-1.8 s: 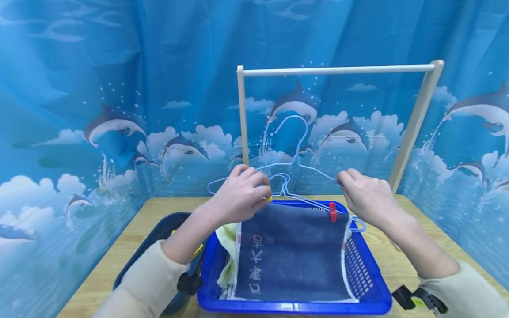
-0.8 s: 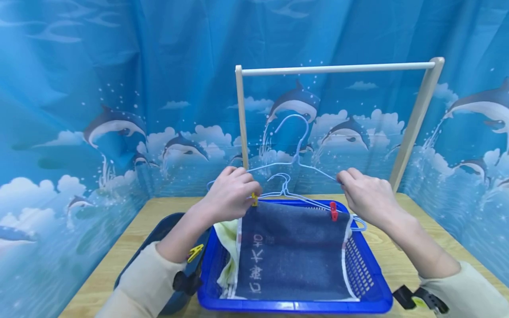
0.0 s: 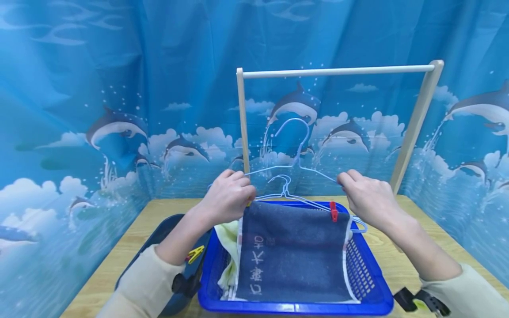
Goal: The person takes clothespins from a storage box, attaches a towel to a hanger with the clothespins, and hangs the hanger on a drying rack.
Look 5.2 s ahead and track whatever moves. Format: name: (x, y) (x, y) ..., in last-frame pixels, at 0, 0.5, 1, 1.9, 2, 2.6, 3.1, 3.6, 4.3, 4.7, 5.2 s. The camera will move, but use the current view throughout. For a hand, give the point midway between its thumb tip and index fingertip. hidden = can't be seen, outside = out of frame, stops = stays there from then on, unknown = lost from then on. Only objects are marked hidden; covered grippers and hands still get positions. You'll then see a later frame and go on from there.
light blue wire hanger: (294, 167) (294, 169) (292, 168) (292, 166) (292, 165) (291, 162) (292, 164) (290, 166) (292, 163) (297, 154) (323, 136)
navy towel with lettering: (296, 253) (296, 253) (296, 252) (296, 249) (296, 250) (296, 249) (295, 250) (293, 252) (294, 251) (296, 249) (311, 239)
yellow clothespin: (248, 204) (249, 203) (248, 202) (246, 197) (246, 197) (246, 196) (246, 198) (244, 202) (245, 201) (247, 191) (265, 171)
red clothespin: (334, 211) (333, 209) (332, 207) (331, 199) (331, 199) (332, 200) (332, 202) (330, 206) (333, 206) (339, 203) (361, 192)
left hand: (248, 198) (248, 197) (248, 198) (246, 194) (246, 194) (245, 192) (245, 195) (243, 196) (244, 196) (238, 192) (233, 186)
right hand: (342, 187) (344, 187) (345, 184) (345, 180) (344, 180) (344, 178) (341, 179) (340, 182) (341, 178) (348, 172) (376, 159)

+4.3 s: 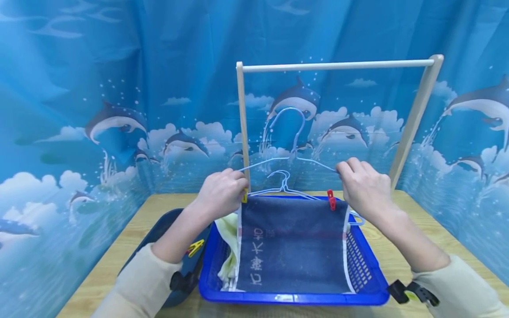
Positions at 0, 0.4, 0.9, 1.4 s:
light blue wire hanger: (292, 158) (297, 149) (322, 131) (358, 111)
navy towel with lettering: (293, 245) (295, 243) (310, 232) (332, 217)
yellow clothespin: (245, 196) (247, 186) (265, 166) (289, 149)
red clothespin: (332, 201) (337, 198) (360, 186) (391, 178)
left hand: (243, 191) (238, 187) (232, 181) (238, 173)
right hand: (340, 173) (347, 167) (375, 154) (417, 143)

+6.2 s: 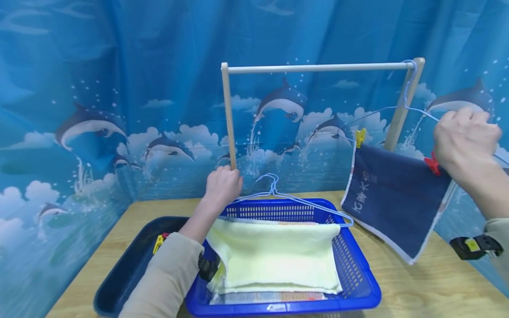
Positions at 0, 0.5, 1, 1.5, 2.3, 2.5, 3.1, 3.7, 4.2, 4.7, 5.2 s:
navy towel with lettering: (397, 200) (394, 198) (393, 197) (401, 188) stops
left hand: (239, 178) (239, 178) (239, 177) (237, 182) (208, 218) (195, 223) (186, 229) (200, 241) stops
right hand: (454, 136) (454, 140) (455, 141) (419, 130) (335, 189) (322, 197) (322, 209) (323, 212) (328, 214) (326, 215) (330, 211)

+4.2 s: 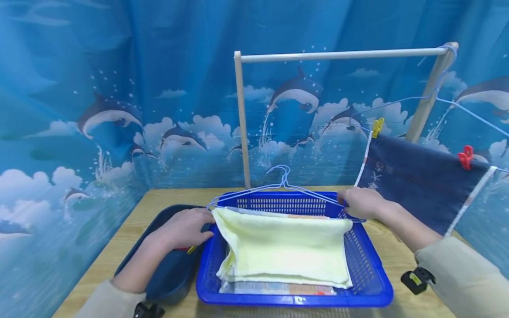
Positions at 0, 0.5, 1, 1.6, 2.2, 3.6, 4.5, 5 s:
light blue wire hanger: (284, 184) (284, 183) (284, 178) (282, 174) (284, 176) (303, 146) (324, 128) (324, 130)
pale yellow towel: (284, 248) (284, 248) (284, 248) (284, 248) (285, 247) (288, 222) (294, 204) (293, 205)
left hand: (215, 230) (215, 230) (215, 231) (216, 230) (216, 229) (214, 227) (205, 223) (181, 216)
right hand: (340, 209) (338, 210) (343, 206) (342, 204) (349, 203) (370, 179) (389, 172) (391, 174)

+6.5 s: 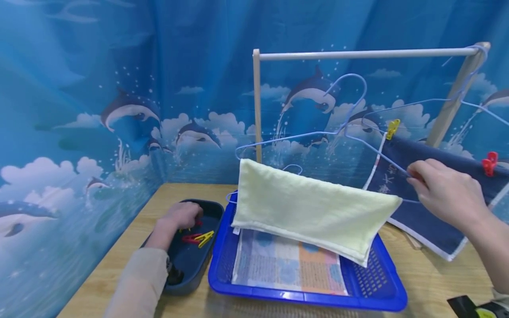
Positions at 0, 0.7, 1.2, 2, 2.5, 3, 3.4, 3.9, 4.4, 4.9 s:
light blue wire hanger: (340, 133) (340, 134) (338, 136) (334, 136) (331, 138) (329, 137) (328, 138) (326, 137) stops
red clothespin: (197, 221) (199, 208) (195, 203) (195, 198) (194, 194) (202, 187) (207, 187) (211, 188) (229, 183) (238, 179)
left hand: (194, 223) (196, 212) (197, 202) (197, 195) (197, 193) (202, 189) (207, 187) (206, 193) (223, 191) (237, 183)
right hand: (410, 180) (410, 181) (408, 181) (405, 180) (402, 178) (401, 178) (400, 177) (398, 176) stops

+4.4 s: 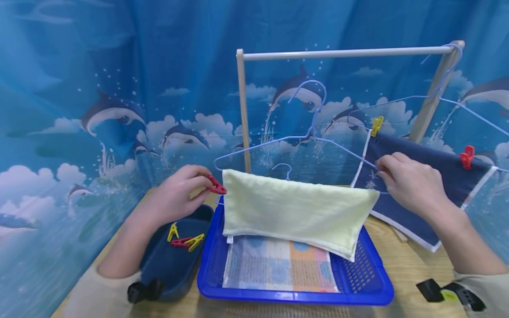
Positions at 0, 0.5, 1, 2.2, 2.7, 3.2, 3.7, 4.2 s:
pale yellow towel: (295, 211) (295, 212) (295, 211) (296, 215) (296, 218) (302, 222) (307, 226) (281, 206)
red clothespin: (216, 185) (224, 181) (243, 187) (281, 185) (306, 182) (332, 184) (348, 188) hidden
left hand: (210, 193) (223, 185) (240, 192) (281, 183) (306, 181) (332, 183) (349, 186) (359, 190)

